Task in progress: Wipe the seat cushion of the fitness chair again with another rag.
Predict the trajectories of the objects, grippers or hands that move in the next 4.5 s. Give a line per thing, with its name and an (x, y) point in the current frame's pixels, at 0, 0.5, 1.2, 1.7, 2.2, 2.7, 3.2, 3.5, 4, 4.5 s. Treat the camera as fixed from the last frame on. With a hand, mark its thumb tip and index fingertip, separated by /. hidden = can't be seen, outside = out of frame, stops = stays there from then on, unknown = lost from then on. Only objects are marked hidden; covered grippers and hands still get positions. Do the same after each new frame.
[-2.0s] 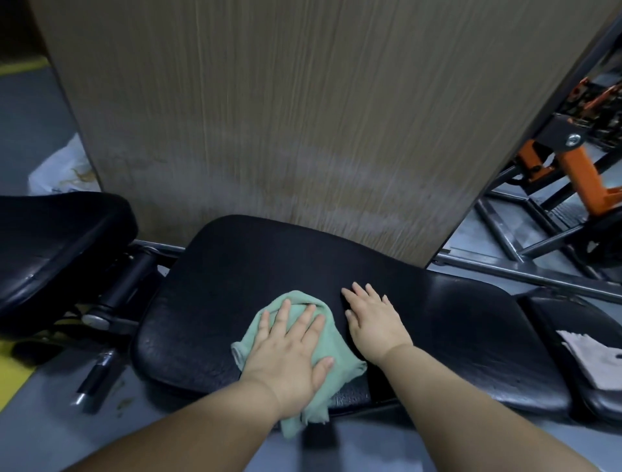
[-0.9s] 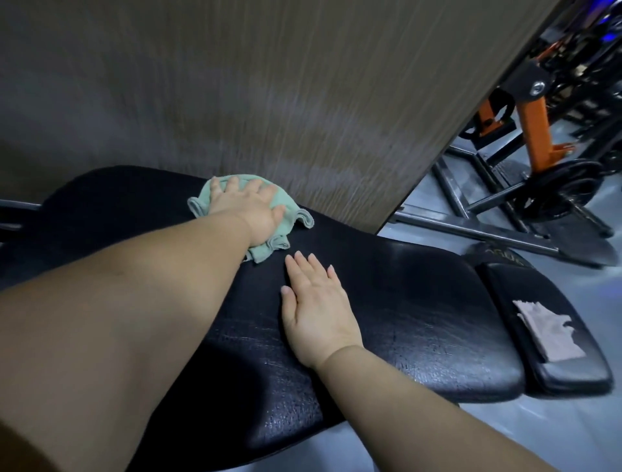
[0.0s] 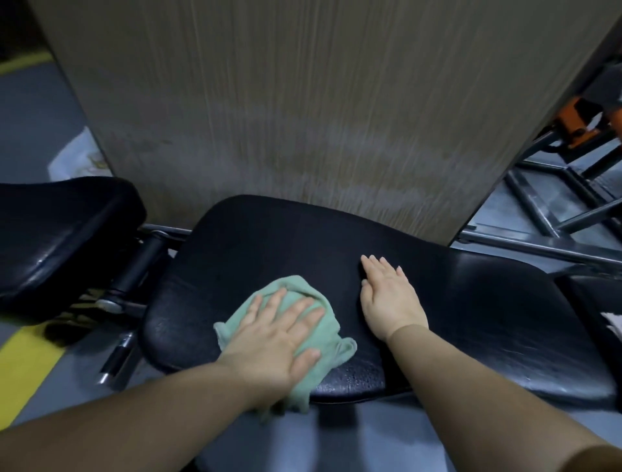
light green rag: (289, 336) (287, 324) (308, 233) (274, 295) (221, 350) (221, 308) (234, 251) (239, 219) (220, 231) (176, 342)
left hand: (319, 350)/(323, 304) (320, 324)/(320, 278) (335, 227)/(326, 204) (305, 293)/(304, 256) (261, 342)/(261, 296) (251, 290)/(259, 259) (259, 238)/(266, 215) (258, 206)/(262, 187) (238, 222)/(237, 190) (185, 323)/(185, 278)
right hand: (368, 278)/(365, 252) (364, 277)/(362, 254) (362, 277)/(360, 252) (364, 276)/(362, 254) (265, 306)/(265, 280) (270, 290)/(266, 263) (272, 240)/(276, 222) (267, 201)/(264, 183) (235, 189)/(238, 178) (177, 284)/(177, 265)

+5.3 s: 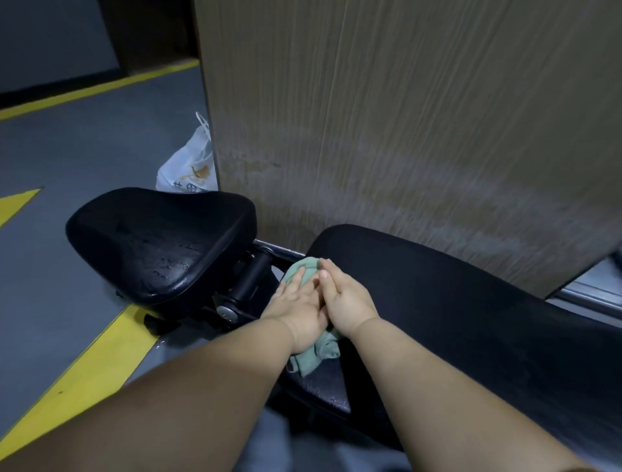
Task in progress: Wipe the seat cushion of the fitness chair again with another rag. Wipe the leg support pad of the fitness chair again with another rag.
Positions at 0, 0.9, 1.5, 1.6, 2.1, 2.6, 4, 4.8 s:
light green rag: (308, 316) (310, 330) (320, 375) (315, 376) (284, 356) (199, 291) (181, 272) (242, 222)
left hand: (327, 301)/(325, 266) (327, 315)/(321, 275) (318, 368)/(326, 324) (307, 365)/(318, 325) (197, 336)/(219, 297) (156, 291)/(162, 251) (169, 268)/(177, 245) (163, 265)/(180, 249)
right hand: (323, 271)/(318, 257) (323, 278)/(314, 266) (333, 334)/(330, 310) (315, 336)/(323, 307) (260, 353)/(273, 303) (204, 282)/(190, 252) (170, 277)/(166, 262) (233, 196)/(235, 188)

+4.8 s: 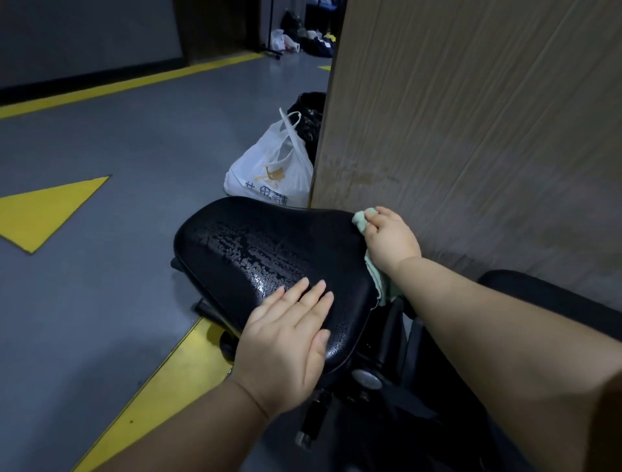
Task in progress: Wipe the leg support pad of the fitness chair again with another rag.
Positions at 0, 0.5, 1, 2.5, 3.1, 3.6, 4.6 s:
light green rag: (373, 253) (345, 330) (379, 261) (272, 319) (194, 256) (248, 323) (228, 301)
left hand: (323, 323)/(328, 296) (320, 326)/(319, 290) (323, 324)/(320, 288) (332, 341)/(318, 304) (216, 237)/(211, 217) (290, 332)/(282, 295) (273, 299)/(262, 262)
right hand: (370, 221)/(364, 208) (343, 322)/(333, 289) (371, 224)/(367, 212) (344, 269)/(324, 255) (329, 270)/(322, 246) (337, 272)/(324, 248) (340, 278)/(323, 251)

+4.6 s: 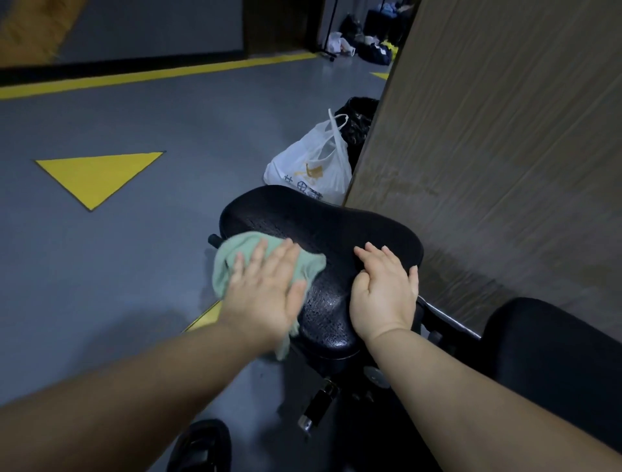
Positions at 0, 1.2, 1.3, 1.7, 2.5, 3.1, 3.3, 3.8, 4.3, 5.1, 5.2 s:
light green rag: (262, 275) (272, 274) (283, 292) (259, 252) (283, 259) (253, 222) (250, 222) (307, 250) (265, 205) (326, 218) (301, 205)
left hand: (303, 280)/(297, 246) (309, 292)/(305, 253) (320, 319)/(320, 285) (302, 247)/(298, 219) (326, 259)/(331, 228) (289, 212)/(291, 193) (260, 199)/(256, 183) (348, 249)/(355, 224) (300, 194)/(295, 180) (357, 215)/(363, 203) (331, 204)/(336, 193)
right hand: (368, 273)/(354, 247) (371, 275)/(355, 249) (372, 274)/(355, 249) (369, 273)/(354, 248) (370, 275)/(354, 249) (371, 276)/(355, 248) (369, 276)/(352, 250) (369, 279)/(354, 254) (371, 277)/(353, 254) (376, 280)/(358, 263) (375, 279)/(358, 263)

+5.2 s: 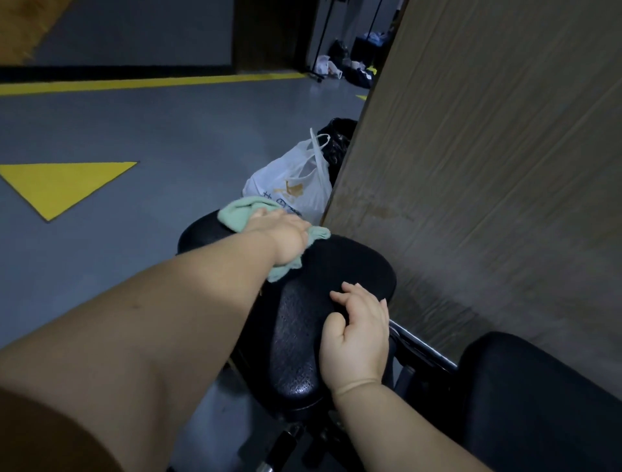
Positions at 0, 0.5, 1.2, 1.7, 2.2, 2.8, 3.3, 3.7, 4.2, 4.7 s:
light green rag: (270, 229) (262, 238) (250, 217) (206, 256) (280, 330) (316, 338) (371, 282) (370, 299) (361, 319) (376, 299)
left hand: (302, 228)/(309, 216) (303, 240)/(310, 220) (282, 216)/(283, 218) (248, 246)/(251, 223) (328, 391)/(335, 343) (286, 257)/(297, 249) (302, 276)/(307, 250) stops
right hand: (342, 316)/(326, 295) (342, 316)/(326, 293) (344, 315)/(327, 292) (346, 313)/(327, 293) (362, 313)/(342, 297) (288, 345)/(300, 295) (371, 264)/(391, 253) (369, 285)/(399, 282) (356, 299)/(386, 296) (374, 282)/(398, 282)

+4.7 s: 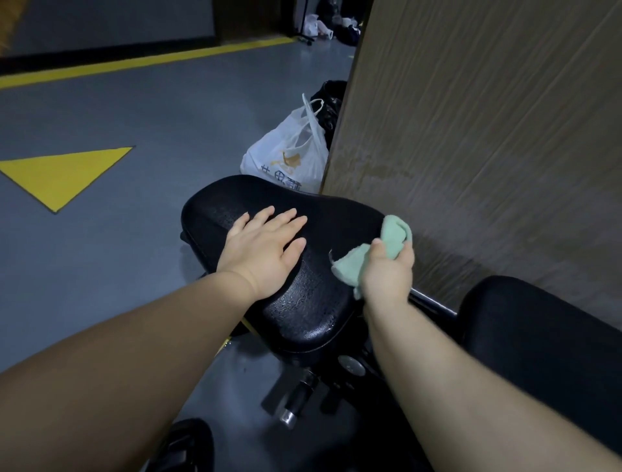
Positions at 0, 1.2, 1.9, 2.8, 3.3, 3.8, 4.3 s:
light green rag: (376, 253) (327, 337) (261, 307) (214, 254) (265, 317) (213, 254) (241, 285)
left hand: (299, 233)/(303, 212) (300, 235)/(304, 212) (233, 252)/(242, 235) (221, 227)/(203, 204) (243, 282)/(208, 277) (193, 224)/(164, 225) (214, 255)/(197, 258)
right hand: (373, 236)/(398, 236) (305, 336)/(357, 301) (267, 268)/(271, 237) (296, 254)/(293, 230) (301, 254)/(295, 232) stops

